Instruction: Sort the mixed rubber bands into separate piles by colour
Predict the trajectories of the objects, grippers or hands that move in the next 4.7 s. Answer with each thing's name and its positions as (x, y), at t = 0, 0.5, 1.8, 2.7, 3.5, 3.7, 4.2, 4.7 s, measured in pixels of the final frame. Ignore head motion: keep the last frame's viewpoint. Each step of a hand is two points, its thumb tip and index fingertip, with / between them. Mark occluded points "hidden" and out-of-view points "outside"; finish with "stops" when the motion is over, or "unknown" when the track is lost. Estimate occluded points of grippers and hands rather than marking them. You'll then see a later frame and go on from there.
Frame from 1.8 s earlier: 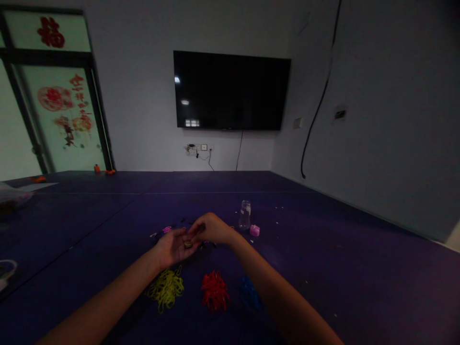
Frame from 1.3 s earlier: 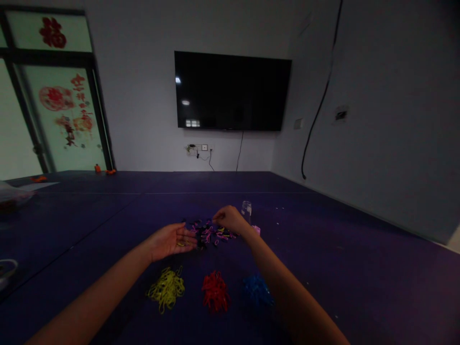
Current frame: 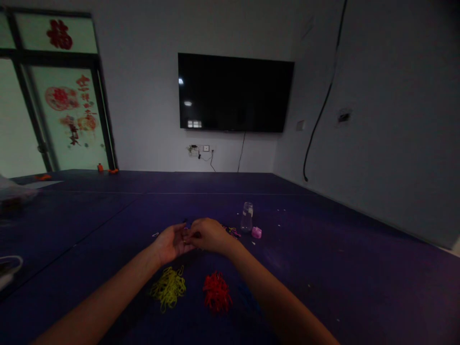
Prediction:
left hand: (188, 226)/(190, 228) (187, 234)/(192, 228) (190, 229)/(191, 237) (190, 282)/(196, 278) (178, 274)/(187, 280) (207, 240)/(212, 244) (221, 233)/(223, 235) (222, 232)/(224, 236)
right hand: (190, 242)/(187, 242) (199, 224)/(197, 228) (187, 232)/(185, 234) (230, 237)/(228, 235) (230, 232)/(226, 234) (231, 231)/(227, 234) (235, 232)/(232, 231) (233, 229)/(230, 228)

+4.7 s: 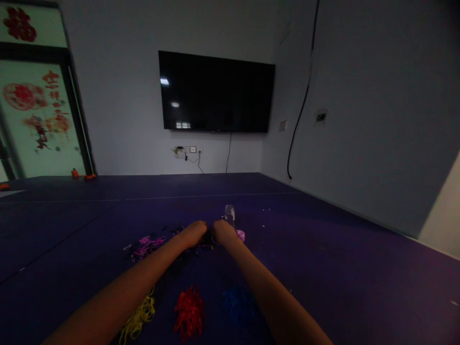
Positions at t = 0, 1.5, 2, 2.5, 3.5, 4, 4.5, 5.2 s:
left hand: (205, 238)/(207, 242) (195, 232)/(196, 227) (201, 234)/(206, 236) (210, 240)/(208, 241) (157, 257)/(161, 261) (142, 260)/(149, 264) (141, 259)/(150, 255) outside
right hand: (217, 233)/(214, 232) (215, 233)/(204, 232) unknown

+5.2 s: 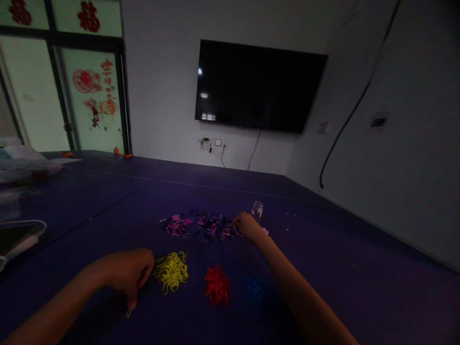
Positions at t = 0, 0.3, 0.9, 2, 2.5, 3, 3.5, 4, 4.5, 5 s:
small clear plastic bottle: (257, 211) (257, 211) (257, 211) (257, 211) (257, 211) (257, 211) (257, 211) (256, 249) (266, 206) (260, 216)
left hand: (124, 316)/(138, 287) (127, 320)/(141, 295) (129, 310)/(148, 304) (128, 316)/(148, 308) (137, 310)/(153, 305) (155, 272)/(159, 275) (176, 247)/(180, 242) (187, 289)/(199, 262) (182, 306)/(199, 263) (182, 301)/(194, 257)
right hand: (240, 227)/(232, 226) (238, 227)/(230, 226) (237, 225)/(230, 225) (235, 221)/(231, 221) (233, 216)/(231, 216) unknown

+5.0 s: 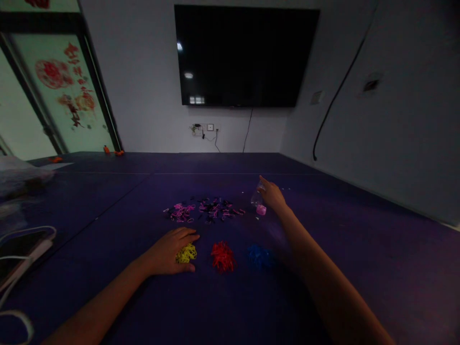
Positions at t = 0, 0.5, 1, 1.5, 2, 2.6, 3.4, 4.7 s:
left hand: (194, 274)/(200, 238) (196, 272)/(201, 238) (192, 250)/(197, 234) (173, 221)/(193, 235) (184, 230)/(199, 243) (178, 222)/(195, 242) (180, 226)/(190, 234) (173, 222)/(192, 230)
right hand: (259, 188)/(259, 176) (255, 189)/(256, 174) (258, 188)/(258, 175) (266, 224)/(253, 232) (262, 227)/(251, 235) (262, 227)/(251, 233) (246, 275)/(236, 260) (266, 225)/(249, 230)

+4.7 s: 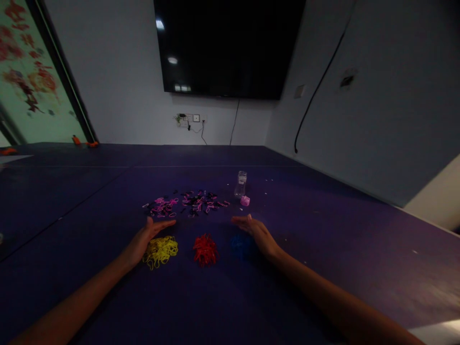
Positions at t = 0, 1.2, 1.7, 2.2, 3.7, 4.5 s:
left hand: (152, 217)/(175, 224) (181, 256)/(186, 248) (180, 252)/(185, 242) (181, 259)/(183, 245) (152, 212)/(172, 226) (165, 228)/(180, 240)
right hand: (249, 215)/(232, 221) (231, 256)/(226, 257) (236, 232)/(227, 233) (233, 243)/(225, 243) (252, 212)/(233, 222) (243, 228)/(227, 236)

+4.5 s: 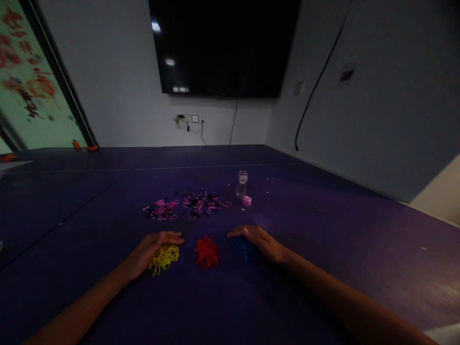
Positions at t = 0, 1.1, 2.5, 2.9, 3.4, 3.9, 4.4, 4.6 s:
left hand: (165, 232)/(182, 244) (170, 241)/(181, 248) (158, 222)/(164, 223) (158, 222)/(165, 223) (157, 220)/(164, 220) (167, 212)/(176, 218) (169, 219)/(178, 222) (170, 219)/(178, 221)
right hand: (245, 230)/(229, 238) (239, 251)/(231, 260) (242, 224)/(242, 236) stops

